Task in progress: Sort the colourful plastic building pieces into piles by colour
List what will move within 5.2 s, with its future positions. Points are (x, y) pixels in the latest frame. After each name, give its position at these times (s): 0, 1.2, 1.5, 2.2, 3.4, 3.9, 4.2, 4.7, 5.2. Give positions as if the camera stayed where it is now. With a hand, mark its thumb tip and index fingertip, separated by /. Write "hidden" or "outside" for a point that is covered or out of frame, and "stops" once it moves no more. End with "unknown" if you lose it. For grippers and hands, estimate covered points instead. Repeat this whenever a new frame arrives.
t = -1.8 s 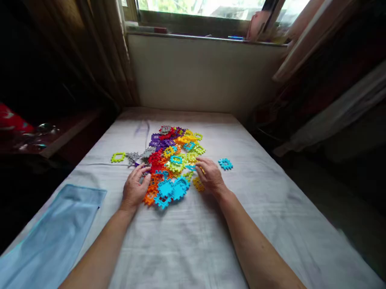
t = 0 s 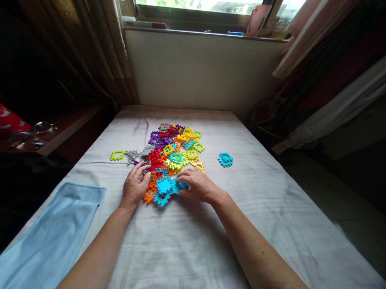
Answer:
solid blue tile: (180, 185) (215, 166) (225, 160) stops
blue arch frame tile: (182, 182) (182, 182) (182, 184) (194, 174) (194, 175) (189, 173) stops
orange window tile: hidden (174, 189) (174, 189) (174, 189) (174, 189) (171, 174) (170, 175) stops
left hand: (149, 173)/(150, 167) (149, 173)/(150, 168) (149, 173)/(151, 168) (149, 173)/(151, 168) (172, 188)/(172, 176) (163, 182)/(165, 179) stops
right hand: (178, 193)/(177, 187) (216, 157)/(213, 156) (184, 188)/(178, 178) (192, 181)/(188, 170) (194, 182)/(190, 173) (185, 180)/(184, 173) (184, 179)/(184, 170) (185, 180)/(183, 171) (187, 181)/(184, 173)

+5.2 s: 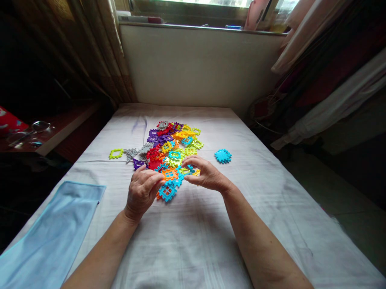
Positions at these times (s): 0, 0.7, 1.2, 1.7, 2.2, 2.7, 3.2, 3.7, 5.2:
blue arch frame tile: (188, 169) (192, 168) (230, 154) (224, 156) (228, 159) (228, 159) hidden hidden hidden
orange window tile: (170, 174) (161, 174) (144, 167) (142, 174) stops
solid blue tile: (173, 183) (173, 183) (173, 183) (173, 183) (166, 180) (195, 164) (221, 161) stops
blue window tile: (167, 191) (167, 191) (167, 191) (167, 191) (167, 191) (167, 191) (167, 191) (167, 191) (228, 158)
left hand: (163, 181)/(164, 178) (156, 177)/(155, 177) (139, 171)/(139, 170) (134, 169)/(137, 169) stops
right hand: (186, 177)/(182, 170) (191, 175)/(184, 169) (227, 152)/(233, 150) (221, 155)/(220, 151) (173, 178)/(174, 173) (202, 163)/(202, 160) (225, 161)/(227, 160) (223, 162)/(220, 161) (228, 160)/(235, 157)

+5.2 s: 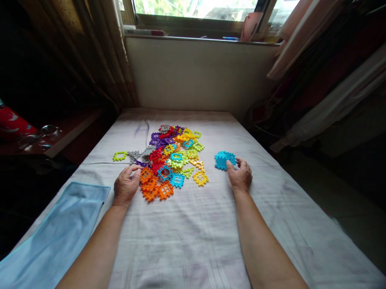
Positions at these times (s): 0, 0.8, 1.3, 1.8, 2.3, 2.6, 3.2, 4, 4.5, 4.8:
blue open frame tile: (165, 173) (165, 173) (168, 176) (174, 178) (230, 152) (227, 157) (224, 157) hidden hidden hidden
blue window tile: (177, 181) (177, 181) (177, 181) (177, 181) (177, 181) (177, 181) (179, 181) (198, 165) (222, 158) hidden
left hand: (138, 170)/(140, 169) (151, 175)/(153, 171) (163, 179)/(163, 172) (166, 180)/(168, 174) (161, 178)/(164, 169) (161, 178)/(164, 172) (162, 178)/(165, 175) stops
right hand: (229, 161)/(235, 159) (201, 169)/(199, 164) (183, 178)/(181, 171) (180, 178)/(178, 178) (236, 155)/(235, 155) (230, 157)/(230, 156) (180, 184)/(182, 178) (201, 164)/(200, 166) (223, 156)/(221, 154) (210, 159)/(207, 158)

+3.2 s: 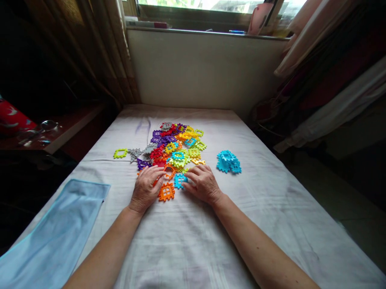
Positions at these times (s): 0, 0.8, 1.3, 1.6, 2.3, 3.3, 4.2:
blue window tile: (180, 181) (201, 165) (225, 158) hidden hidden hidden hidden
blue open frame tile: (178, 156) (178, 156) (178, 156) (178, 156) (178, 154) (221, 152) hidden
right hand: (182, 184)/(184, 178) (203, 163)/(202, 166) (226, 156)/(224, 154) (213, 158)/(209, 158) (181, 160)/(179, 159) (219, 150)/(216, 150) (179, 165)/(181, 164)

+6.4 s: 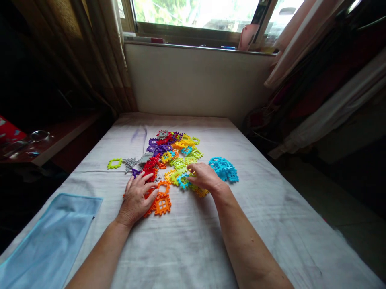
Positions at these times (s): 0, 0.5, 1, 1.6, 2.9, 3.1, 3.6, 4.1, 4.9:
blue open frame tile: (184, 181) (184, 179) (225, 164) hidden hidden hidden hidden hidden hidden
blue lattice tile: (171, 155) (171, 155) (171, 155) (171, 155) (169, 156) (172, 156) (226, 157) (225, 160) hidden
right hand: (189, 177)/(187, 171) (186, 187)/(181, 175) (223, 167)/(226, 157) (179, 163)/(177, 154) (168, 161)/(169, 153) (172, 161)/(174, 151) (225, 159)/(228, 157) (223, 161)/(221, 156) (194, 155)/(195, 150)

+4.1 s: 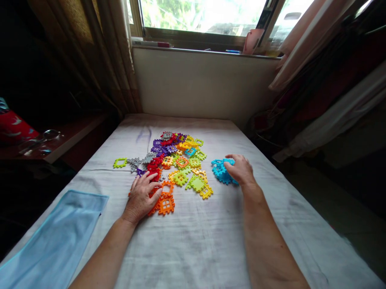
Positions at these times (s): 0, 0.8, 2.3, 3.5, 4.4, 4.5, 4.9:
bunch of blue tiles: hidden hidden (227, 172) (224, 139) (231, 146) stops
left hand: (159, 189)/(161, 187) (160, 189)/(161, 188) (157, 186)/(158, 182) (133, 174)/(134, 175) (138, 178)/(139, 174) (144, 181)/(143, 175) (171, 209)/(162, 182)
right hand: (226, 163)/(224, 158) (197, 156)/(199, 152) (189, 172)/(191, 163) (219, 139)/(224, 136) (195, 177)/(193, 170) (192, 182)/(190, 174) (193, 189)/(191, 181)

